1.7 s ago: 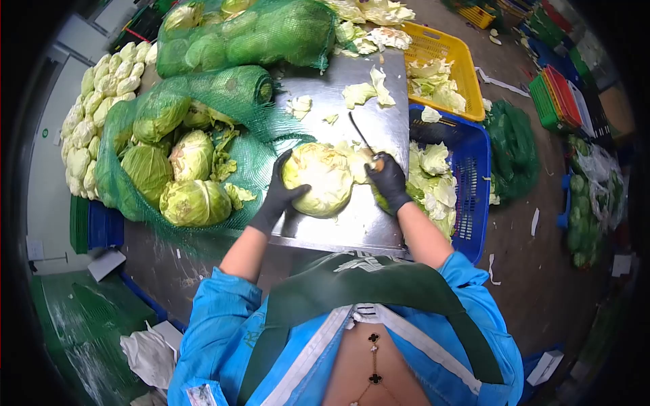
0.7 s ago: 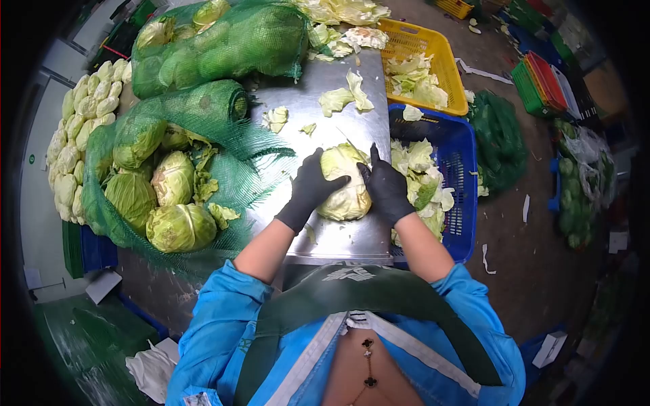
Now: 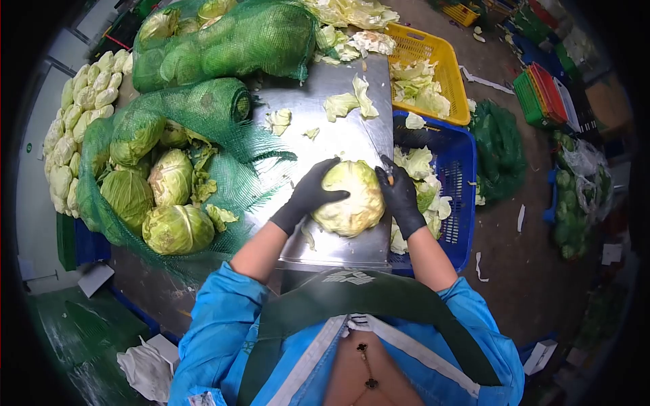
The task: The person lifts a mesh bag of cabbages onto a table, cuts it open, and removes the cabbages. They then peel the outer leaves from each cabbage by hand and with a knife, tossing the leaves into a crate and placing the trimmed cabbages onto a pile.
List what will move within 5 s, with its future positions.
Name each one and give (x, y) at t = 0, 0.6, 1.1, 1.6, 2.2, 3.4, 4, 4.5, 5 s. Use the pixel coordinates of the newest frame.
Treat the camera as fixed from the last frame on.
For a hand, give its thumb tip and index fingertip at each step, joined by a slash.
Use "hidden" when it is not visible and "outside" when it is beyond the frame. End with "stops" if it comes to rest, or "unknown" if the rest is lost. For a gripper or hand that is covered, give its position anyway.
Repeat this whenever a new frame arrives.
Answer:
pale green cabbage: (348, 198) (360, 203) (343, 199) (354, 201) (328, 209) (336, 219) (335, 199) (358, 194) (367, 195)
curved knife with wooden handle: (380, 158) (393, 156) (391, 175) (370, 200) hidden hidden hidden (396, 170) (387, 198)
green outer cabbage leaf: hidden hidden hidden (370, 176) (390, 162) (425, 197) stops
left hand: (347, 194)/(330, 158) (359, 217)/(332, 166) (340, 205)/(309, 170) (356, 205)/(329, 167) (327, 226)/(292, 190) (330, 239)/(310, 189) (324, 199)/(313, 170) (353, 202)/(332, 161) (368, 205)/(336, 163)
right hand: (377, 171)/(383, 161) (383, 177)/(394, 172) (384, 185)/(400, 165) (372, 209)/(390, 186) (403, 156)/(421, 144) (392, 180)/(416, 150) (398, 204)/(403, 192) (394, 182)/(391, 175) (390, 213)/(406, 191)

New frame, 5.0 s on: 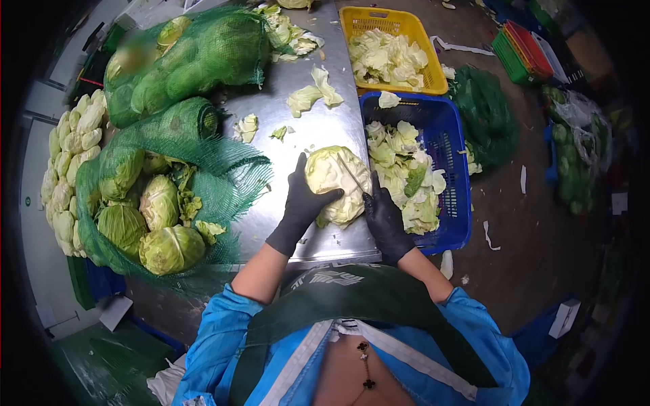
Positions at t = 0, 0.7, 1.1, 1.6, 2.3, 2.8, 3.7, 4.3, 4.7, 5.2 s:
pale green cabbage: (337, 185) (335, 187) (338, 188) (338, 184) (341, 186) (338, 199) (339, 196) (329, 230) (322, 228) (327, 230)
curved knife with wooden handle: (359, 184) (364, 165) (363, 201) (426, 171) (364, 136) (344, 177) (373, 166) (363, 209) (353, 205) (363, 207)
left hand: (340, 194)/(302, 158) (337, 205)/(304, 168) (338, 200)/(302, 168) (337, 196)/(308, 170) (337, 202)/(305, 164) (328, 220)/(310, 168) (327, 218)/(315, 161) (333, 221)/(340, 200) (323, 196)/(330, 186) (309, 205)/(309, 178)
right hand: (365, 198)/(378, 173) (362, 184)/(373, 164) (372, 217)/(383, 191) (396, 185)/(408, 164) (373, 152)/(376, 139) (358, 203)/(353, 160) (358, 208)/(364, 172) (347, 238)/(357, 191) (346, 249)/(344, 208) (353, 251)/(358, 203)

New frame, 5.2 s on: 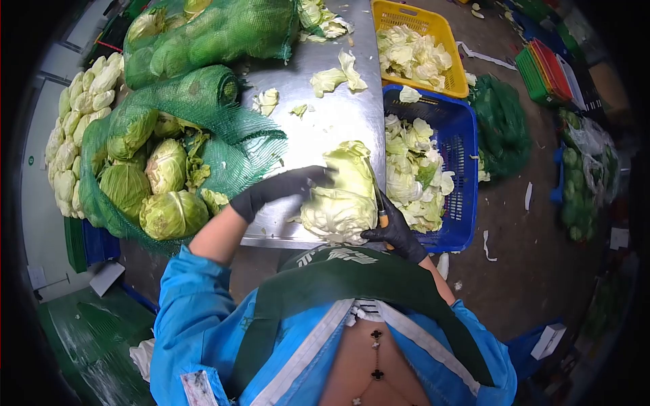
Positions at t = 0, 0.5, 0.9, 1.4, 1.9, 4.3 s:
pale green cabbage: (338, 211) (339, 226) (342, 222) (342, 218) (333, 229) (327, 141)
curved knife with wooden handle: (377, 193) (373, 217) (397, 204) (394, 180) hidden (419, 188)
large pale cabbage leaves: (350, 167) (355, 175) (361, 173) (358, 171) (357, 173) (379, 177)
left hand: (325, 182)/(327, 157) (339, 205)/(341, 194) (348, 171)/(341, 162) (325, 239)/(341, 195) (317, 247)/(329, 204) (314, 156)/(343, 139)
right hand: (362, 236)/(371, 189) (366, 246)/(367, 211) (378, 226)/(377, 207) (378, 187)/(377, 183) (345, 197)/(357, 177) (401, 212)/(406, 176)

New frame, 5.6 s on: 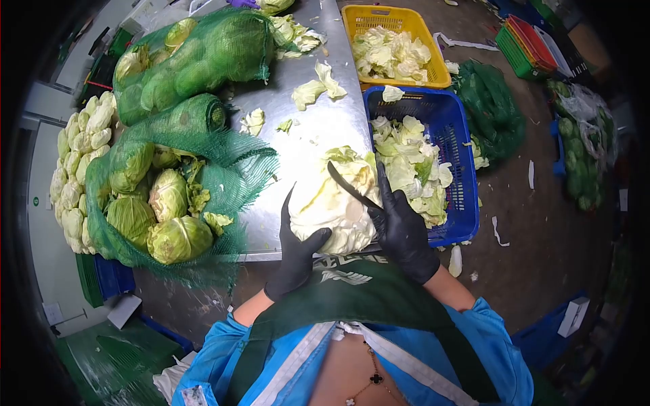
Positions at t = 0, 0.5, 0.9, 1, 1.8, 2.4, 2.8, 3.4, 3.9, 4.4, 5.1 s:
pale green cabbage: (333, 211) (336, 222) (344, 226) (350, 233) (355, 233) (291, 230) (278, 228) (257, 227) (75, 263) (79, 232) (48, 183)
curved knife with wooden handle: (357, 194) (362, 209) (387, 197) (394, 188) (379, 188) (450, 132) (355, 176) (252, 178) (196, 167) (134, 187) (103, 218)
left hand: (328, 231)/(299, 187) (325, 242)/(302, 203) (333, 251)/(307, 209) (339, 256)/(311, 210) (337, 260)/(317, 209) (282, 239)/(308, 213) (288, 232)/(314, 206) (244, 235)/(249, 222) (81, 280)/(81, 272) (75, 239)/(77, 235) (53, 187)/(46, 179)
right hand: (370, 210)/(386, 168) (377, 223)/(391, 183) (394, 215)/(409, 181) (405, 207)/(414, 172) (392, 204)/(401, 176) (434, 150)/(448, 136) (358, 178)/(355, 159) (259, 225)/(255, 212) (181, 147)/(184, 146) (125, 171)/(130, 167) (87, 204)/(92, 200)

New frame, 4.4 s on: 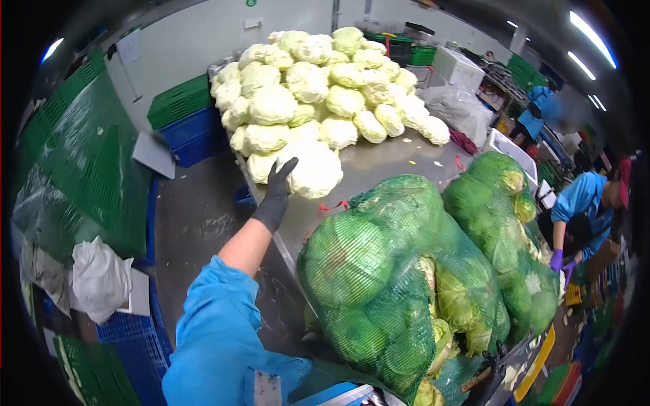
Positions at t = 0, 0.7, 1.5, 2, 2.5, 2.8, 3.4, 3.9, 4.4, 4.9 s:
pale green cabbage: (310, 170) (340, 43) (396, 69) hidden hidden hidden hidden hidden hidden hidden
curved knife with wooden handle: (485, 371) (449, 345) (373, 285) outside (480, 392) (475, 404) outside outside outside (497, 405)
leafy green cabbage: (427, 394) (427, 394) (427, 394) (423, 402) (437, 381) (452, 368) outside (472, 403) (480, 400) (479, 392)
left hand: (291, 158)/(292, 151) (333, 55)/(349, 37) (382, 75)/(390, 66) (432, 236)/(463, 242) outside/(434, 394) (467, 387)/(461, 369) outside/(485, 398) outside/(507, 399) outside/(518, 396) (512, 395)/(516, 383)
right hand: (499, 355)/(497, 350) (474, 322)/(472, 319) (397, 296)/(401, 290) outside (470, 400)/(467, 398) (470, 402)/(472, 400) outside outside outside outside

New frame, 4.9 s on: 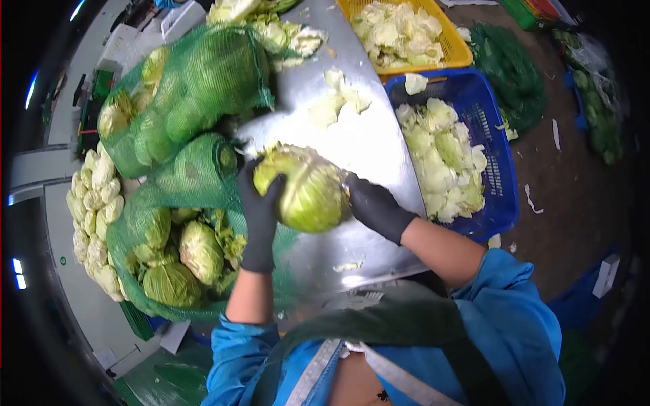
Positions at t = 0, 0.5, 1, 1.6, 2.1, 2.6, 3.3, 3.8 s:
curved knife with wooden handle: (335, 175) (353, 188) (340, 158) (341, 160) (448, 151) (412, 174) (404, 191) (401, 141)
leafy green cabbage: (301, 189) (314, 192) (315, 171) (307, 174) (272, 217) (364, 214) (371, 216) (374, 228)
left hand: (282, 173)/(264, 156) (328, 180)/(290, 140) (315, 152)/(296, 125) (307, 157)/(295, 131) (259, 224)/(235, 195) (347, 214)/(322, 174) (361, 212)/(328, 175) (360, 236)/(324, 199)
right hand: (354, 193)/(353, 185) (357, 201)/(361, 187) (357, 188)/(358, 178) (353, 176)/(355, 173) (428, 165)/(431, 169) (409, 197)/(413, 183) (402, 202)/(408, 171) (400, 147)/(406, 145)

